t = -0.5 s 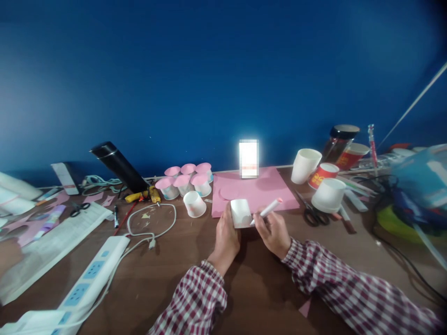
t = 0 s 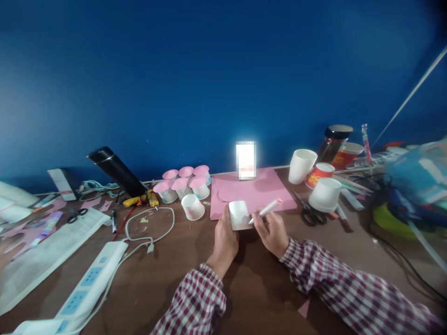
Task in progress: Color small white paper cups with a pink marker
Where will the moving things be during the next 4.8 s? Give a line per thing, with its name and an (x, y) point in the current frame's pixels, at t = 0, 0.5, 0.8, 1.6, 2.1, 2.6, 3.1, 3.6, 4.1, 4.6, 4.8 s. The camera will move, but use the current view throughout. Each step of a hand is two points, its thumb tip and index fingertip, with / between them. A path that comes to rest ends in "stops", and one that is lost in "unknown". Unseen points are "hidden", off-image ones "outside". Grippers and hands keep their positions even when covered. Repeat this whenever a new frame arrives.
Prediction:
pink marker with white barrel: (266, 210) (263, 211) (263, 210) (260, 219) (261, 218) (271, 222) (266, 220) (265, 219) (264, 218) stops
right hand: (254, 215)/(253, 216) (253, 215)/(253, 219) (253, 214)/(253, 221) (251, 219)/(251, 213) (250, 219)/(253, 208) (256, 222)/(250, 223) (252, 222)/(251, 226) (253, 222)/(251, 225) stops

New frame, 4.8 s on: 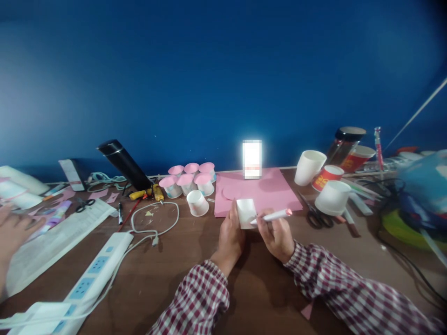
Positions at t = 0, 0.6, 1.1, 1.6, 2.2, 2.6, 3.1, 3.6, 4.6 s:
right hand: (260, 218)/(257, 221) (259, 218)/(257, 220) (259, 218)/(258, 222) (261, 216)/(259, 219) (260, 216)/(259, 219) (262, 215)/(260, 217) (262, 214)/(261, 217) (264, 212)/(262, 214) (265, 211)/(263, 214)

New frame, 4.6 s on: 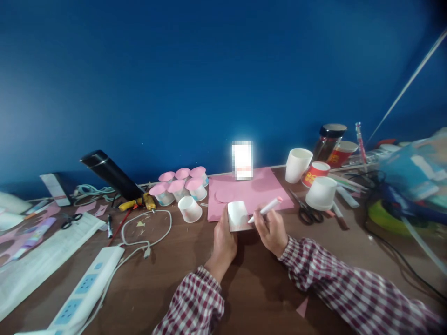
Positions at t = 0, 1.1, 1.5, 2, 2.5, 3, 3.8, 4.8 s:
small white paper cup with pink coloring: (238, 216) (237, 216) (232, 211) (228, 209) (235, 207) (239, 206) (227, 204) (235, 204)
pink marker with white barrel: (265, 209) (266, 208) (270, 207) (260, 217) (260, 216) (262, 212) stops
left hand: (232, 225)/(232, 205) (235, 224)/(235, 208) (231, 220)/(223, 202) (226, 214)/(220, 200) (240, 218)/(227, 200) (247, 222)/(224, 198) (223, 210)/(225, 203) (233, 212)/(225, 199)
right hand: (256, 212)/(254, 215) (256, 210)/(255, 214) (258, 206)/(253, 204) (246, 218)/(247, 211) (249, 214)/(249, 207) (250, 210)/(252, 203) (249, 212)/(251, 202) (251, 208)/(252, 199)

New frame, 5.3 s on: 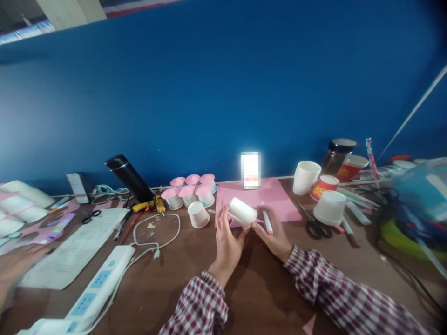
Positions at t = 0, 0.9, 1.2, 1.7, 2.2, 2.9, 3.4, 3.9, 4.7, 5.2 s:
small white paper cup with pink coloring: (242, 212) (244, 211) (238, 214) (235, 213) (232, 215) (240, 214) stops
pink marker with white barrel: (267, 220) (269, 221) (264, 229) (264, 233) (266, 230) (265, 226) stops
left hand: (245, 226)/(228, 206) (243, 223)/(237, 210) (235, 218)/(236, 210) (226, 213)/(239, 213) (224, 215)/(237, 213) (238, 219)/(237, 212) (239, 221)/(233, 207) (239, 219)/(237, 210) stops
right hand: (253, 223)/(258, 208) (251, 226)/(259, 209) (248, 235)/(252, 216) (250, 238)/(252, 222) (252, 232)/(253, 218) (251, 228)/(253, 215) (253, 225)/(254, 213) (256, 224)/(253, 214) (256, 220)/(256, 210) (256, 219)/(255, 210)

